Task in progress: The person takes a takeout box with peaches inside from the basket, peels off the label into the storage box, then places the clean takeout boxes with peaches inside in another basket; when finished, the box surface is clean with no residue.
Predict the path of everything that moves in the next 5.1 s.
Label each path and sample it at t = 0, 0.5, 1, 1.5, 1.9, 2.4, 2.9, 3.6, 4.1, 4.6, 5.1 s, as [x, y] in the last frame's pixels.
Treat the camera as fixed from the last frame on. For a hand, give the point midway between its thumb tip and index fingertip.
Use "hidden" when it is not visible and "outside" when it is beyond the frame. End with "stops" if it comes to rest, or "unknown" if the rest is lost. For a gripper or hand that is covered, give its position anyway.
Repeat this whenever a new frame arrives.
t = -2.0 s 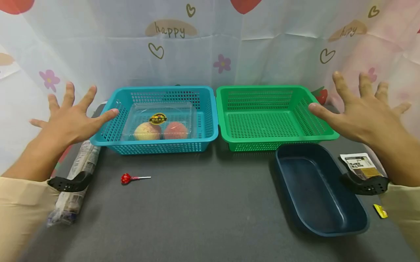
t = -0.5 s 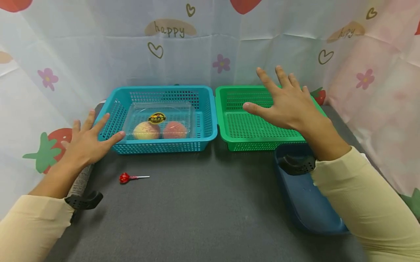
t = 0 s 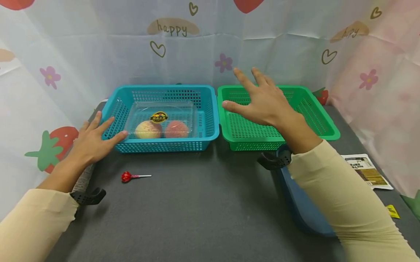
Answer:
clear plastic takeout box with two peaches: [160, 121] [160, 121] [160, 121] [160, 121] [160, 121] [161, 121] [161, 119] [172, 109] [179, 109] [186, 127] [198, 153]
round black and gold label sticker: [159, 117] [159, 117] [159, 117] [159, 117] [159, 117] [159, 117] [158, 114] [170, 101] [178, 100] [185, 118] [200, 145]

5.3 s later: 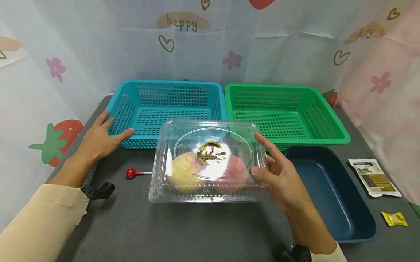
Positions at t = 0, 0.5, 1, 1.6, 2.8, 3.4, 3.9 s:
clear plastic takeout box with two peaches: [210, 162] [214, 179] [219, 185] stops
round black and gold label sticker: [211, 153] [215, 170] [218, 178] stops
right hand: [248, 150] [249, 166] [249, 172] stops

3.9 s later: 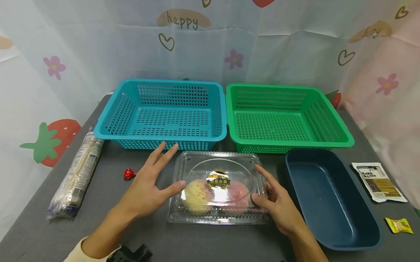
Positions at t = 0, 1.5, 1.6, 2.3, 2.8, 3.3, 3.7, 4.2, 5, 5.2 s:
round black and gold label sticker: [218, 180] [218, 180] [218, 180] [218, 180] [218, 180] [218, 180] [217, 181] [216, 180] [247, 171] [260, 170]
left hand: [180, 161] [191, 178] stops
right hand: [248, 176] [248, 175] [247, 175] [240, 158] [219, 162] [213, 167] [213, 172] [216, 168] [245, 158] [256, 158]

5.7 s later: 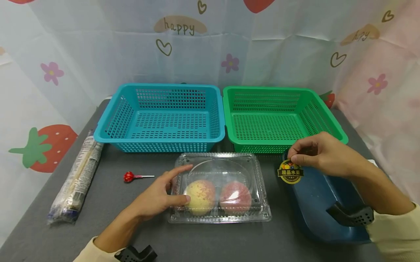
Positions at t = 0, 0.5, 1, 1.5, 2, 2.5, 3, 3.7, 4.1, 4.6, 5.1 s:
clear plastic takeout box with two peaches: [219, 187] [219, 187] [219, 187] [219, 187] [219, 187] [219, 187] [219, 187] [219, 187] [219, 187] [219, 187] [230, 180]
round black and gold label sticker: [290, 172] [307, 180] [311, 187] [309, 190] stops
left hand: [191, 178] [190, 178] [191, 177] [190, 177] [190, 178] [190, 177] [190, 177] [190, 177] [190, 177] [189, 179] [191, 168]
right hand: [281, 159] [296, 167] [300, 174] [298, 177] [297, 178] [297, 173] [301, 157] [327, 126] [323, 131] [319, 133] [319, 132]

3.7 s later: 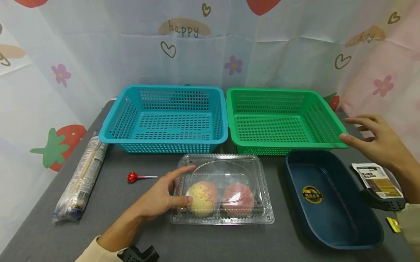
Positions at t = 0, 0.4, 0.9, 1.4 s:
clear plastic takeout box with two peaches: [221, 189] [221, 189] [221, 188] [233, 182]
left hand: [193, 178] [193, 178] [191, 180] [194, 169]
right hand: [331, 129] [327, 133] [323, 135] [323, 134]

